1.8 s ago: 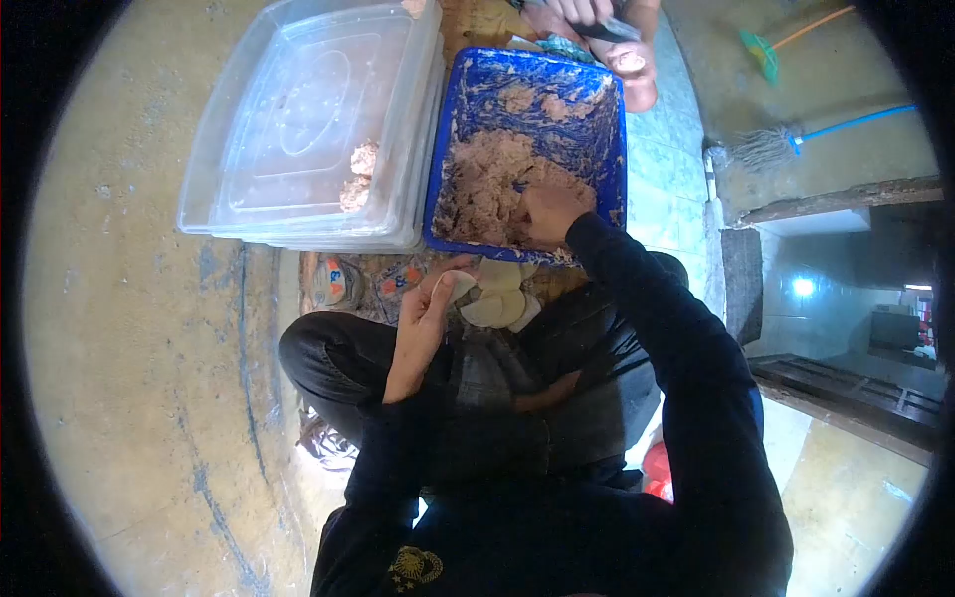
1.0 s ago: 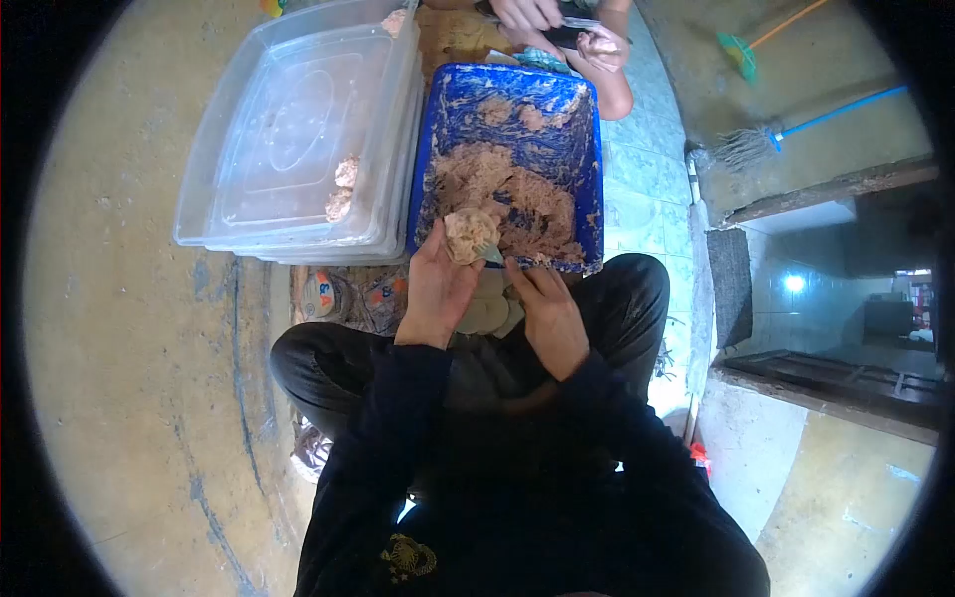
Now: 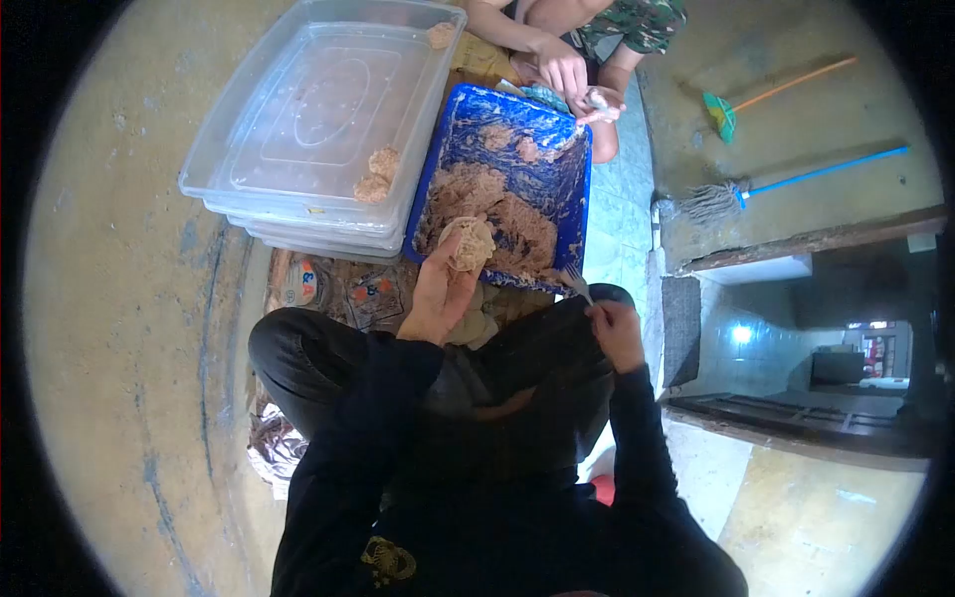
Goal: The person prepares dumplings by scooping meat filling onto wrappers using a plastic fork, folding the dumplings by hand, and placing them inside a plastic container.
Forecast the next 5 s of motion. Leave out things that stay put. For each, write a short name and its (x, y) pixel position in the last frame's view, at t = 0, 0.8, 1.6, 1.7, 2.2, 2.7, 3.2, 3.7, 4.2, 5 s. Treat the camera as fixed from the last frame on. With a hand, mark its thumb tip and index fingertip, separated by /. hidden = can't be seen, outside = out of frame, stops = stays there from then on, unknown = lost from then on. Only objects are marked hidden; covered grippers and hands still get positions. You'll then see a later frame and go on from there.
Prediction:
fork: (585, 294) (521, 266) (534, 272) (535, 279) (529, 279) (555, 280) (541, 273) (529, 281) (538, 288) (535, 294)
round dumpling wrapper with meat filling: (469, 243) (488, 245) (493, 254) (488, 255) (485, 249) (502, 266) (507, 254) (491, 264) (480, 256) (466, 277)
left hand: (455, 229)/(472, 216) (463, 234)/(488, 219) (487, 242)/(504, 229) (485, 241)/(505, 230) (472, 238)/(495, 223) (489, 242)/(518, 238) (469, 230)/(519, 226) (502, 277)/(504, 236) (504, 250)/(525, 244) (510, 313)/(494, 282)
right hand: (593, 308)/(590, 308) (534, 287)/(534, 279) (548, 286)/(544, 286) (548, 289)/(546, 291) (545, 295)/(547, 297) (567, 287)/(567, 285) (559, 290)/(555, 291) (557, 290)/(547, 299) (547, 315)/(541, 316) (549, 311)/(550, 313)

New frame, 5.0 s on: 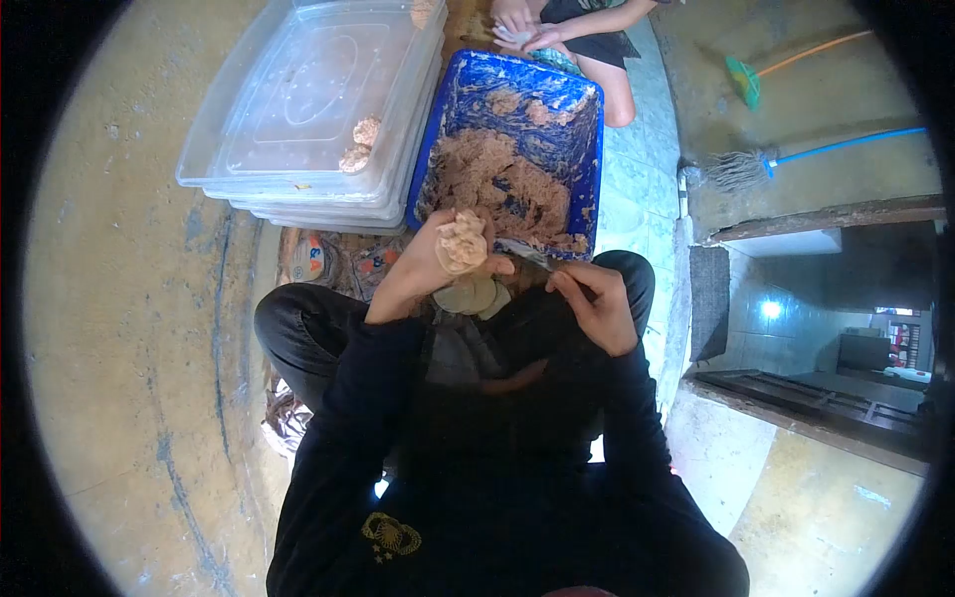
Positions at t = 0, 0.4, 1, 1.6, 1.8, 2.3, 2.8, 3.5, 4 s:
fork: (537, 260) (518, 275) (549, 247) (521, 278) (511, 273) (514, 286) (528, 291) (513, 269) (547, 254)
round dumpling wrapper with meat filling: (461, 243) (471, 255) (454, 217) (477, 243) (458, 238) (464, 252) (460, 240) (461, 235) (481, 247)
left hand: (508, 280)/(491, 248) (517, 299)/(517, 213) (495, 241)/(489, 203) (518, 301)/(502, 174) (498, 280)/(528, 224) (517, 302)/(508, 189) (504, 270)/(488, 252) (492, 255)/(475, 237) (506, 299)/(517, 236)
right hand: (553, 279)/(554, 280) (537, 292)/(540, 289) (565, 269)/(567, 278) (537, 296)/(537, 296) (532, 293)/(533, 293) (537, 304)/(537, 300) (568, 302)/(572, 296) (548, 284)/(564, 291) (577, 271)/(580, 265)

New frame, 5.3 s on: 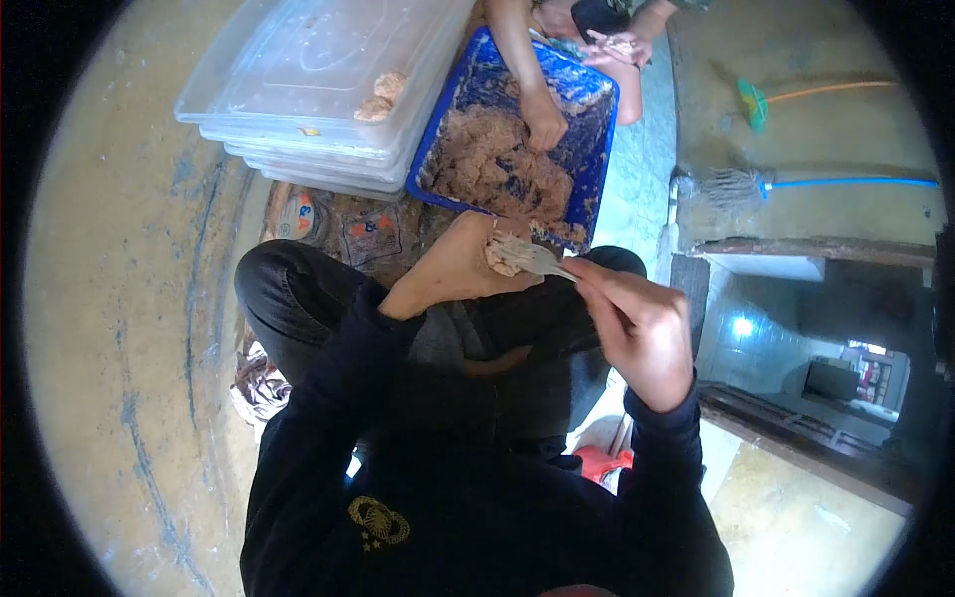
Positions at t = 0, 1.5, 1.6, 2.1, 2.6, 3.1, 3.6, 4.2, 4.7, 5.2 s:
fork: (548, 266) (555, 269) (566, 266) (545, 274) (613, 266) (589, 279) (589, 282) (587, 282) (585, 280) (568, 237)
round dumpling wrapper with meat filling: (507, 252) (517, 246) (514, 247) (500, 252) (474, 219) (388, 30) (389, 62) (401, 64) stops
round dumpling wrapper with meat filling: hidden hidden hidden hidden hidden hidden hidden hidden (470, 267) (451, 242)
left hand: (528, 281)/(518, 259) (534, 299)/(542, 245) (540, 293)/(549, 238) (538, 280)/(530, 254) (524, 253)/(502, 239) (376, 56)/(414, 30) (370, 74)/(408, 53) (482, 243)/(482, 227) (469, 246)/(470, 240) (423, 217)/(444, 227)
right hand: (587, 289)/(578, 264) (593, 286)/(592, 288) (594, 291)/(591, 296) (577, 297)/(578, 303) (633, 301)/(626, 306) (604, 305)/(600, 313) (604, 303)/(601, 310) (599, 300)/(597, 306) (600, 298)/(598, 306) (587, 260)/(588, 256)

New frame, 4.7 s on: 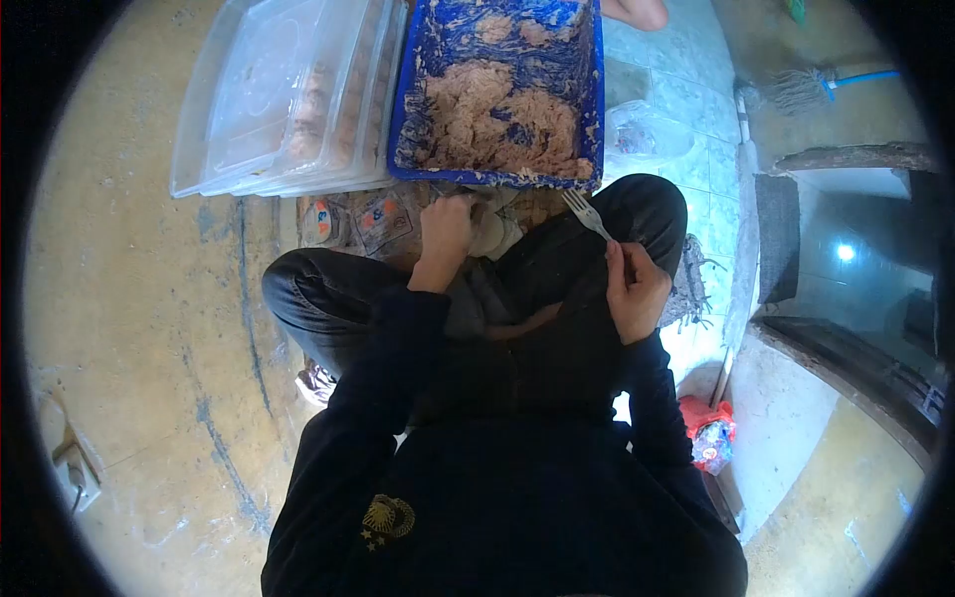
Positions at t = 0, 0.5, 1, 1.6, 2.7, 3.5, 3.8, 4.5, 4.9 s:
fork: (594, 222) (536, 180) (507, 159) (474, 137) (464, 167) (600, 170) (535, 163) (474, 181) (459, 176)
round dumpling wrapper with meat filling: (483, 230) (437, 213) (426, 204) (430, 164) (423, 169) (445, 158) (460, 164) (443, 160) (419, 159)
left hand: (477, 209)/(479, 202) (398, 198)/(430, 200) (414, 189)/(434, 184) (386, 149)/(428, 138) (412, 156)/(431, 141) (422, 149)/(446, 136) (440, 152)/(462, 141) (417, 163)/(440, 141) (404, 164)/(409, 132)
right hand: (614, 242)/(617, 251) (566, 202)/(568, 197) (462, 154)/(475, 150) (490, 145)/(490, 144) (486, 184)/(499, 182) (613, 180)/(627, 194) (556, 190)/(564, 192) (499, 196)/(511, 196) (474, 205)/(479, 202)

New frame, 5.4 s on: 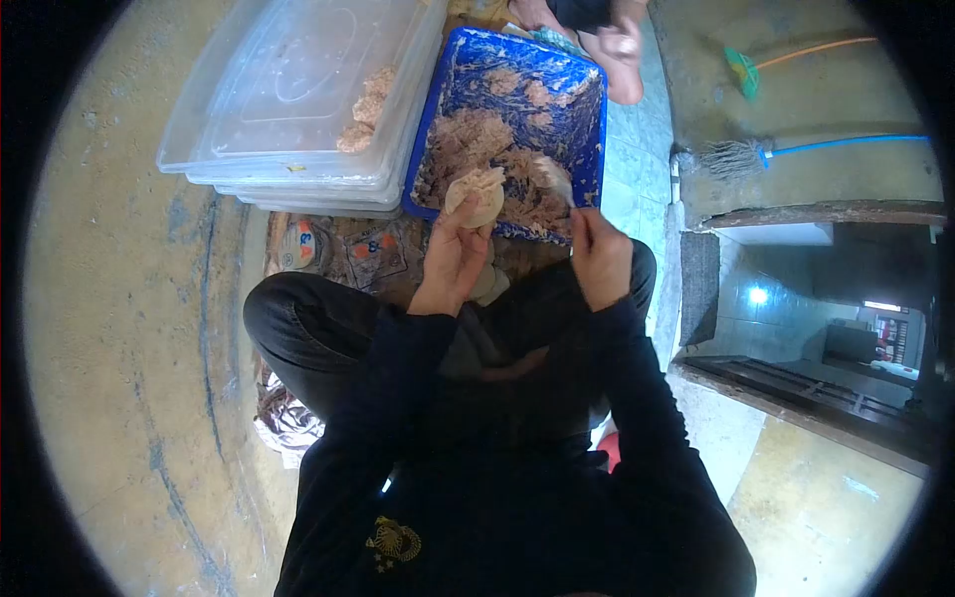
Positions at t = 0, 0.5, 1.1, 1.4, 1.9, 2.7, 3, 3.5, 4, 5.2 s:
fork: (564, 191) (561, 219) (523, 232) (529, 228) (527, 257) (542, 248) (508, 268) (519, 283) (514, 273) (542, 277)
round dumpling wrapper with meat filling: (475, 199) (487, 203) (473, 214) (497, 217) (475, 237) (464, 248) (469, 260) (438, 224) (469, 250) (464, 250)
left hand: (470, 196)/(474, 178) (475, 199)/(482, 175) (458, 191)/(483, 180) (477, 200)/(501, 195) (500, 252)/(495, 219) (502, 276)/(494, 247) (522, 281)/(499, 238) (475, 252)/(468, 215) (502, 313)/(535, 252) (499, 280)/(494, 255)
right hand: (575, 215)/(578, 223) (574, 248)/(575, 252) (542, 248)/(546, 255) (554, 243)/(556, 243) (549, 278)/(550, 277) (549, 271)/(546, 281) (529, 285)/(530, 288) (541, 298)/(542, 302) (547, 289)/(550, 294) (562, 292)/(571, 286)

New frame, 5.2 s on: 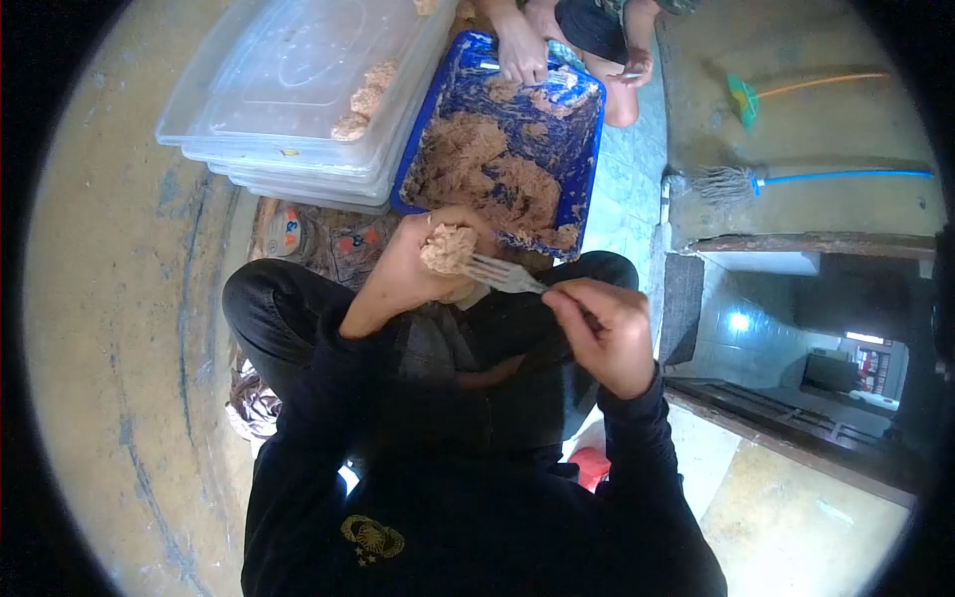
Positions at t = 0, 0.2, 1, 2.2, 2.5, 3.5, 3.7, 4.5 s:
fork: (522, 282) (523, 278) (504, 266) (527, 266) (500, 255) (493, 258) (491, 265) (531, 219)
round dumpling wrapper with meat filling: (448, 249) (449, 245) (457, 249) (434, 228) (436, 232) (448, 239) (430, 226) (430, 225)
left hand: (479, 282)/(477, 257) (482, 268)/(496, 225) (480, 274)/(469, 252) (477, 255)/(463, 239) (464, 236)/(460, 222) (480, 255)/(467, 246) (477, 240)/(458, 229) (476, 218)/(468, 194)
right hand: (542, 299)/(551, 293) (545, 300)/(555, 285) (546, 284)/(525, 262) (566, 291)/(551, 265) (536, 279)/(526, 254) (528, 275)/(516, 254) (529, 286)/(519, 264) (550, 258)/(548, 236)

